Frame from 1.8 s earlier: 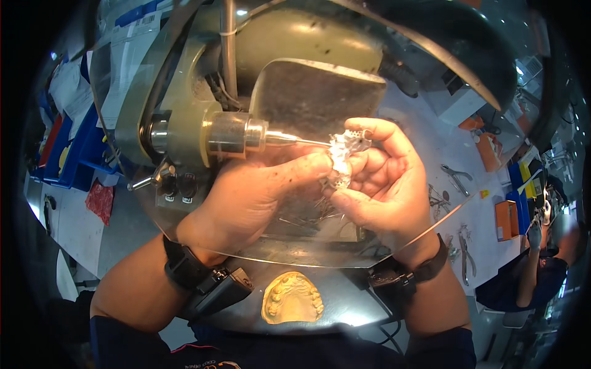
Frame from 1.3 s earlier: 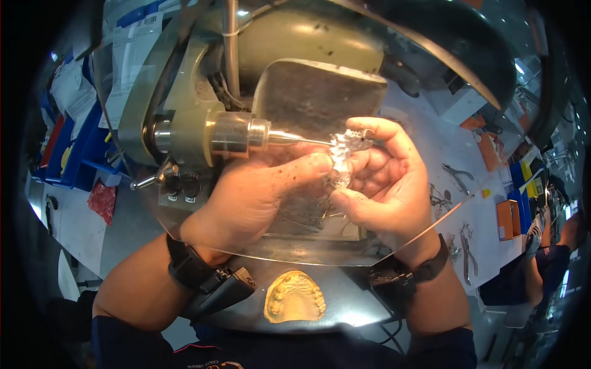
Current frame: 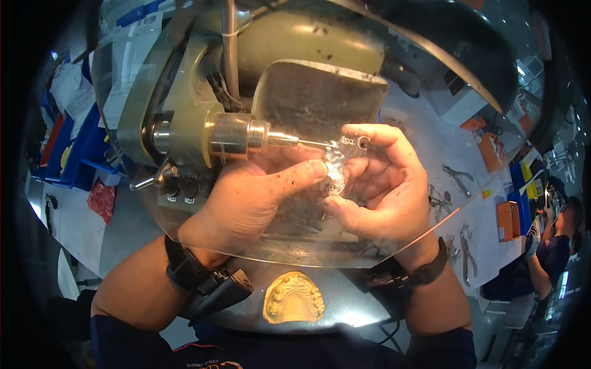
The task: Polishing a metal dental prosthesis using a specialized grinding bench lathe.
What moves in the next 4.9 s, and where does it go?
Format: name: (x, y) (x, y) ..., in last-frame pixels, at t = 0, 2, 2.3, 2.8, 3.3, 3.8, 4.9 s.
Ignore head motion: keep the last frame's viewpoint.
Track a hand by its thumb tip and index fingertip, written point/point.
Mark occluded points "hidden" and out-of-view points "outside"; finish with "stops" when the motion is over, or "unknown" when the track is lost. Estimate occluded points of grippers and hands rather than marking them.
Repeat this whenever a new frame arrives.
left hand: (315, 168)/(325, 157) (317, 172)/(326, 167) (316, 174)/(322, 169) (313, 175)/(316, 171) (313, 176)/(317, 174) (316, 172)/(316, 173) (310, 169)/(323, 161)

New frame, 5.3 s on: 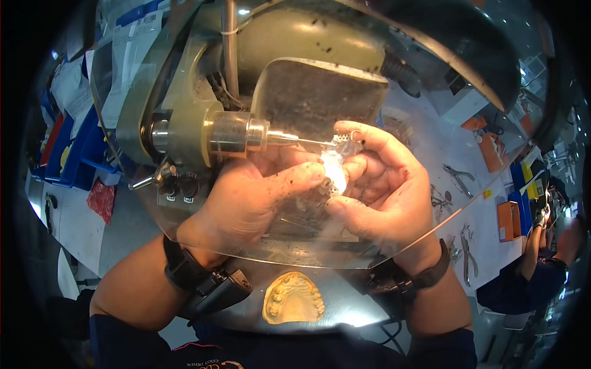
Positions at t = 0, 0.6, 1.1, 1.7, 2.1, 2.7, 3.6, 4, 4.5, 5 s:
metal partial denture framework: (335, 165) (335, 159) (332, 153) (336, 159) (333, 160) (337, 162) (337, 157) (343, 160) stops
left hand: (314, 171)/(324, 160) (314, 167)/(327, 155) (310, 160)/(326, 150) (311, 164)/(324, 156) (312, 164)/(332, 158) (316, 172)/(328, 162) (313, 163)/(327, 140) (314, 160)/(327, 143) (315, 159)/(325, 145) (318, 157)/(334, 153)
right hand: (331, 206)/(339, 127) (330, 203)/(343, 120) (330, 196)/(338, 117) (330, 201)/(339, 121) (330, 202)/(337, 119) (339, 201)/(337, 126) (332, 186)/(350, 123) (342, 178)/(354, 127) (342, 180)/(354, 123) (342, 183)/(356, 126)

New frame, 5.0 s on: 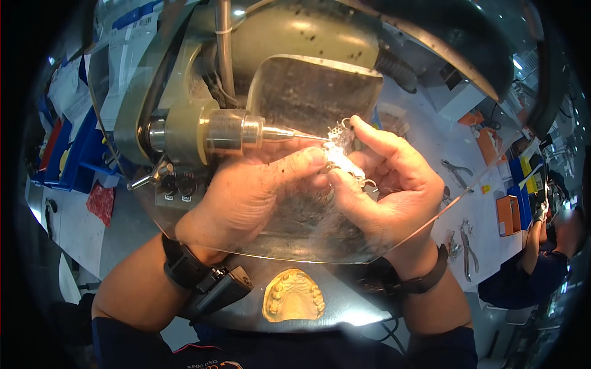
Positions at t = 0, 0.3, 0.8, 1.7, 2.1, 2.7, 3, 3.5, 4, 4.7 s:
metal partial denture framework: (342, 158) (344, 157) (341, 161) (340, 160) (335, 165) (332, 166) (331, 167) (339, 156) (338, 155) (335, 160)
left hand: (315, 154)/(332, 149) (314, 155)/(330, 149) (309, 154)/(324, 147) (309, 157)/(324, 147) (307, 162)/(322, 149) (307, 163)/(321, 152) (308, 163)/(324, 151) (312, 154)/(330, 144) stops
right hand: (340, 180)/(353, 122) (339, 184)/(353, 125) (340, 181)/(350, 124) (333, 189)/(350, 128) (329, 190)/(347, 131) (327, 192)/(346, 132) (326, 191)/(344, 134) (332, 184)/(348, 123) stops

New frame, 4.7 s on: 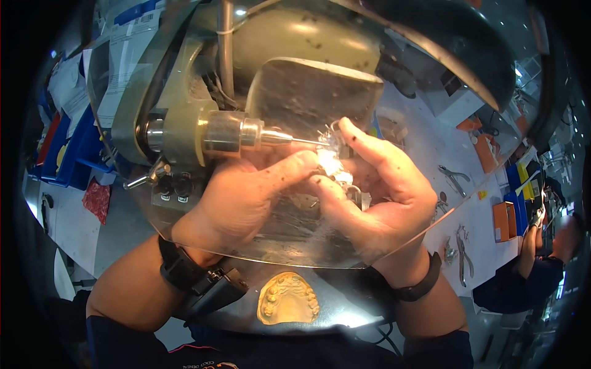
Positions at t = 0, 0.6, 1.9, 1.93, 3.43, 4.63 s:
left hand: (308, 157)/(324, 152) (306, 158)/(323, 150) (307, 165)/(318, 161) (306, 168)/(316, 163) (302, 158)/(315, 145) (307, 163)/(318, 135)

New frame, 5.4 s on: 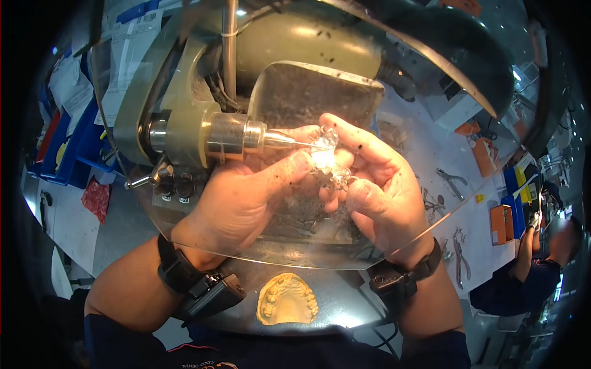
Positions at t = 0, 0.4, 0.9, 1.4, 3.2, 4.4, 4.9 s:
metal partial denture framework: (327, 161) (321, 161) (322, 165) (323, 160) (324, 166) (330, 174) (324, 172)
left hand: (302, 160)/(325, 132) (299, 163)/(323, 133) (304, 171)/(326, 138) (304, 165)/(327, 133) (300, 167)/(319, 139) (302, 178)/(316, 155) (295, 175)/(314, 152)
right hand: (343, 192)/(327, 119) (347, 188)/(320, 122) (341, 190)/(321, 124) (342, 191)/(322, 120) (337, 202)/(326, 126) (350, 191)/(327, 138) (347, 197)/(323, 139)

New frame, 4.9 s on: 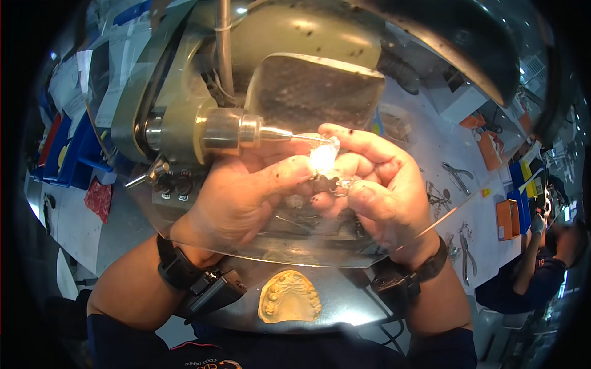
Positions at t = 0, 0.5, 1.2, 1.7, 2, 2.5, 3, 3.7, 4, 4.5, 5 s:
metal partial denture framework: (326, 165) (322, 167) (320, 169) (320, 169) (320, 168) (320, 170) (319, 169) (318, 171) (317, 170) (318, 174) (322, 170)
right hand: (350, 190)/(325, 132) (333, 200)/(325, 134) (319, 212)/(325, 133) (322, 213)/(325, 135) (321, 210)/(326, 132) (321, 214)/(325, 132) (320, 212)/(324, 130) (320, 212)/(324, 131) (317, 214)/(324, 130) (317, 215)/(324, 131) (327, 210)/(327, 130)

